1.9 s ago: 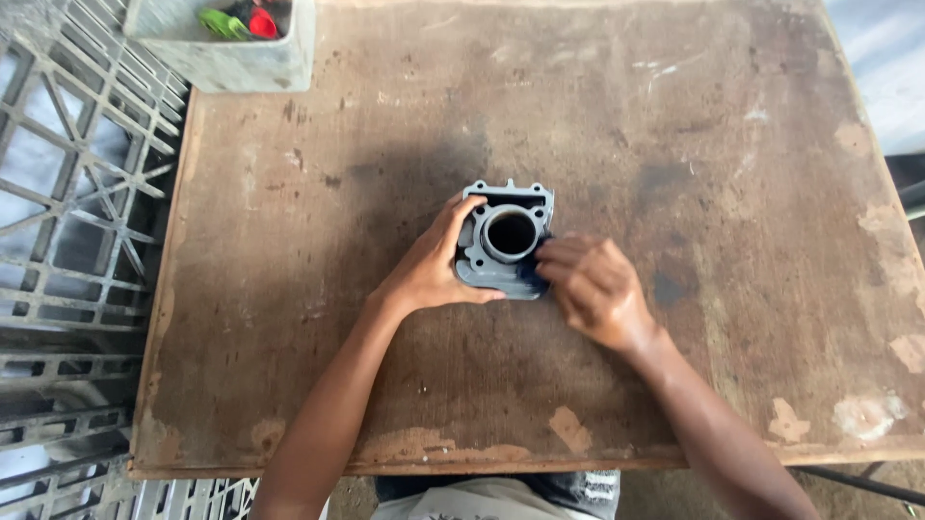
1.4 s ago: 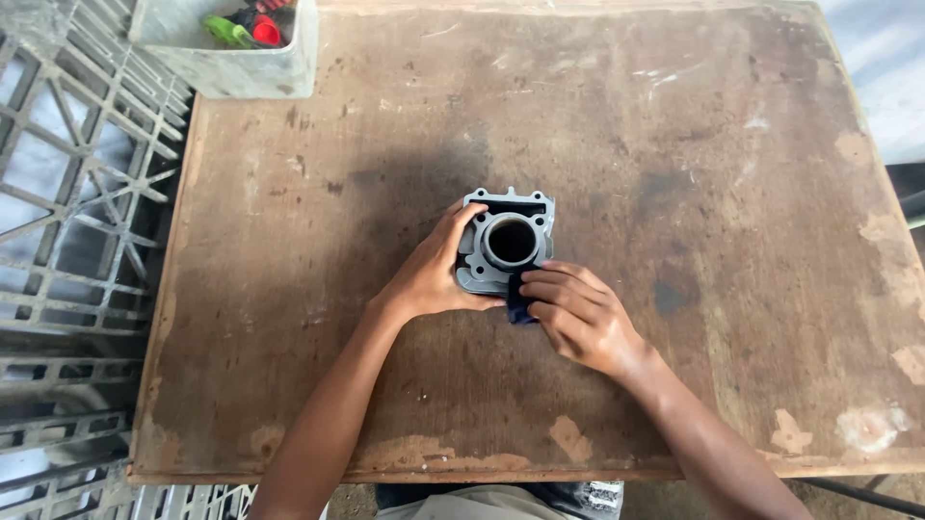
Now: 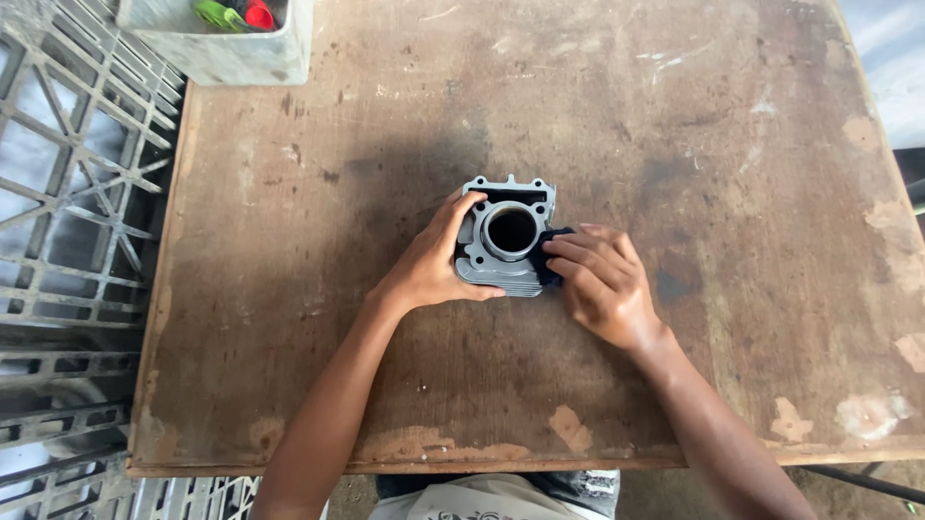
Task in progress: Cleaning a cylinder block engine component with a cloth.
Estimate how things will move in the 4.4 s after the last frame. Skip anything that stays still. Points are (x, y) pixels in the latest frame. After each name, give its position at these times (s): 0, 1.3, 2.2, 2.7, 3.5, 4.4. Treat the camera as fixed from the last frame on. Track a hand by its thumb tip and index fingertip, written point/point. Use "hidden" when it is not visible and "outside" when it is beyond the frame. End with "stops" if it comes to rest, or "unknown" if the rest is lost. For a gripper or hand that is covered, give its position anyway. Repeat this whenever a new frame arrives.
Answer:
dark blue cloth: (546, 256) (546, 255) (547, 257) (536, 271) stops
left hand: (496, 296)/(486, 198) (494, 293)/(485, 199) (499, 293)/(485, 190) (488, 293)/(466, 171) (462, 211)/(475, 182) (475, 182)/(485, 195)
right hand: (565, 263)/(550, 263) (573, 265)/(552, 272) (571, 270)/(552, 271) (565, 278)/(542, 287) (562, 279)/(544, 283) (559, 283)/(543, 285)

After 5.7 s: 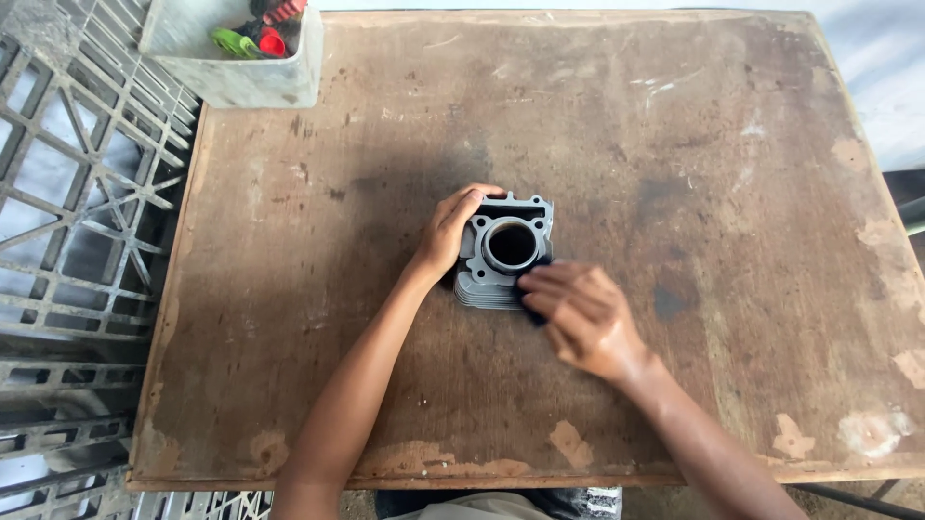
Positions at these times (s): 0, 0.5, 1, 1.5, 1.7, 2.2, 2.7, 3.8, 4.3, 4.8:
dark blue cloth: (529, 292) (541, 270) (524, 293) (548, 271) (517, 296) (541, 275) (529, 285) (543, 271) (525, 290) (538, 276)
right hand: (546, 305)/(528, 298) (557, 293)/(541, 273) (542, 312)/(521, 303) (561, 285)/(544, 273) (535, 310)/(515, 301) (556, 295)/(540, 280) (549, 301)/(530, 290) (557, 291)/(538, 281) (541, 308)/(526, 295) (560, 295)/(539, 283)

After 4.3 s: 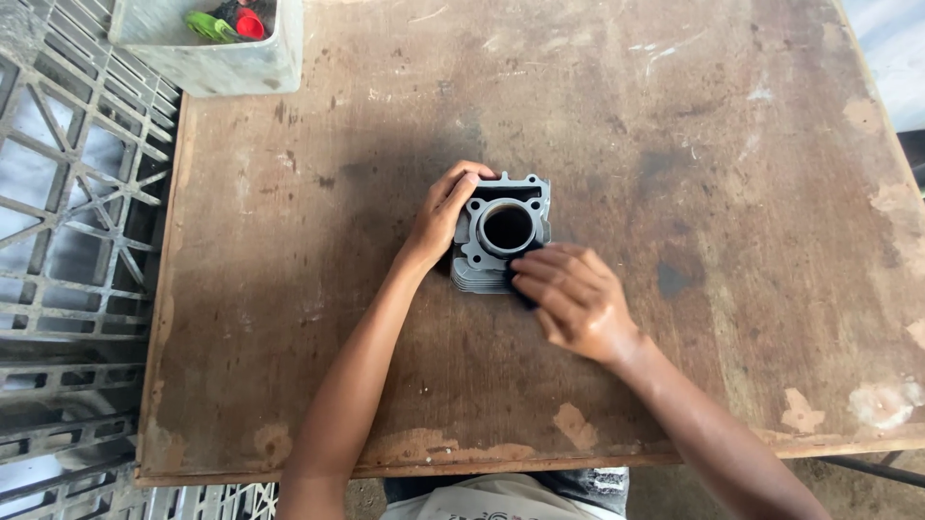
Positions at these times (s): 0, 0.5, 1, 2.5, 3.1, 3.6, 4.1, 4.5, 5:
dark blue cloth: (519, 279) (531, 264) (528, 271) (511, 286) (515, 286) (533, 272) (520, 279) (532, 275) (518, 293)
right hand: (535, 297)/(519, 283) (554, 283)/(533, 271) (548, 286)/(528, 276) (536, 302)/(510, 295) (538, 304)/(511, 295) (555, 288)/(532, 277) (545, 297)/(523, 286) (555, 290)/(530, 277) (540, 310)/(516, 296)

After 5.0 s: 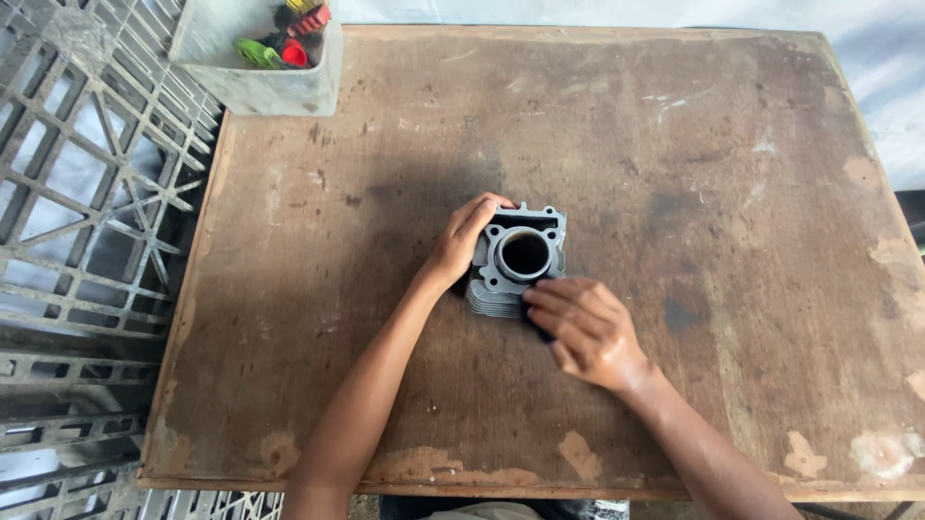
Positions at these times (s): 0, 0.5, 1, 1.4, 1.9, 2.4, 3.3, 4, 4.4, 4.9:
dark blue cloth: (532, 311) (536, 300) (547, 293) (538, 294) (551, 280) (535, 298) (533, 300) (542, 292) (557, 275) (544, 290)
right hand: (553, 328)/(530, 313) (554, 324)/(535, 309) (564, 306)/(546, 291) (558, 319)/(539, 300) (570, 296)/(548, 281) (555, 322)/(535, 306) (554, 319)/(532, 308) (560, 317)/(545, 303) (570, 290)/(555, 283) (561, 311)/(548, 295)

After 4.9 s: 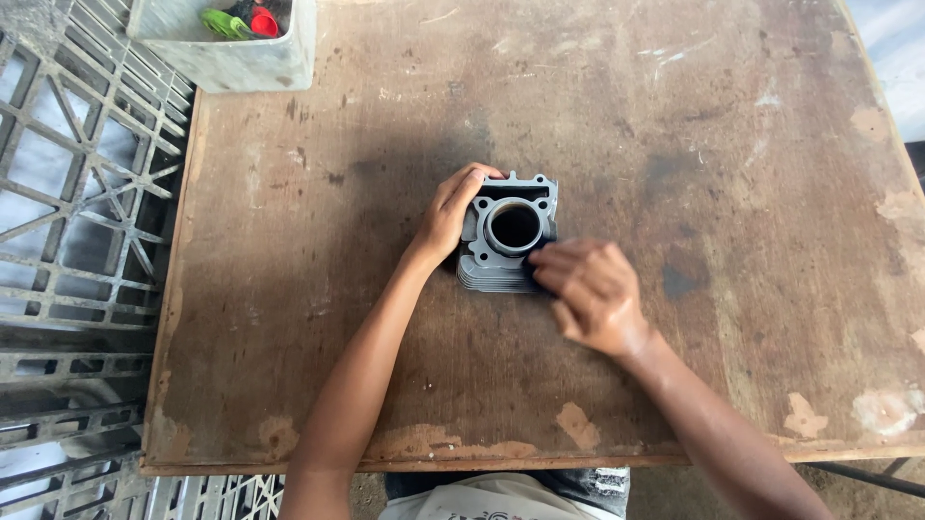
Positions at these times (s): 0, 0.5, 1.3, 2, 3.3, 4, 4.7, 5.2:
dark blue cloth: (535, 269) (522, 280) (501, 285) (508, 273) (522, 277) (518, 267) (519, 269) (548, 250)
left hand: (481, 175)/(505, 178) (479, 173)/(504, 178) (466, 177)/(487, 184) (474, 184)/(467, 193) (487, 206)/(495, 154) (477, 199)/(485, 157) (479, 201)/(494, 154) (479, 202)/(495, 154)
right hand: (553, 289)/(539, 274) (540, 290)/(521, 278) (525, 288)/(502, 283) (534, 278)/(510, 273) (547, 284)/(519, 279) (544, 283)/(520, 270) (542, 284)/(518, 270) (564, 257)/(545, 244)

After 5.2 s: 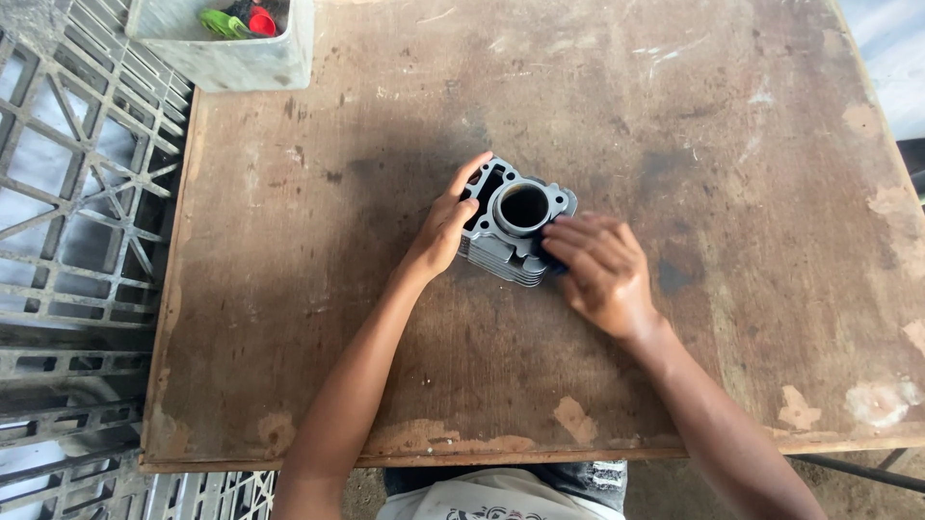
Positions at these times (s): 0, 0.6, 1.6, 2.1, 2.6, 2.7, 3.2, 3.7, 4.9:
dark blue cloth: (548, 248) (515, 279) (530, 266) (549, 243) (522, 264) (550, 243) (517, 274) (549, 245) (545, 258)
right hand: (564, 255)/(544, 243) (538, 277)/(516, 276) (546, 276)/(523, 263) (569, 250)/(547, 243) (549, 267)/(524, 263) (576, 240)/(546, 237) (539, 274)/(512, 270) (573, 242)/(544, 236) (577, 257)/(540, 246)

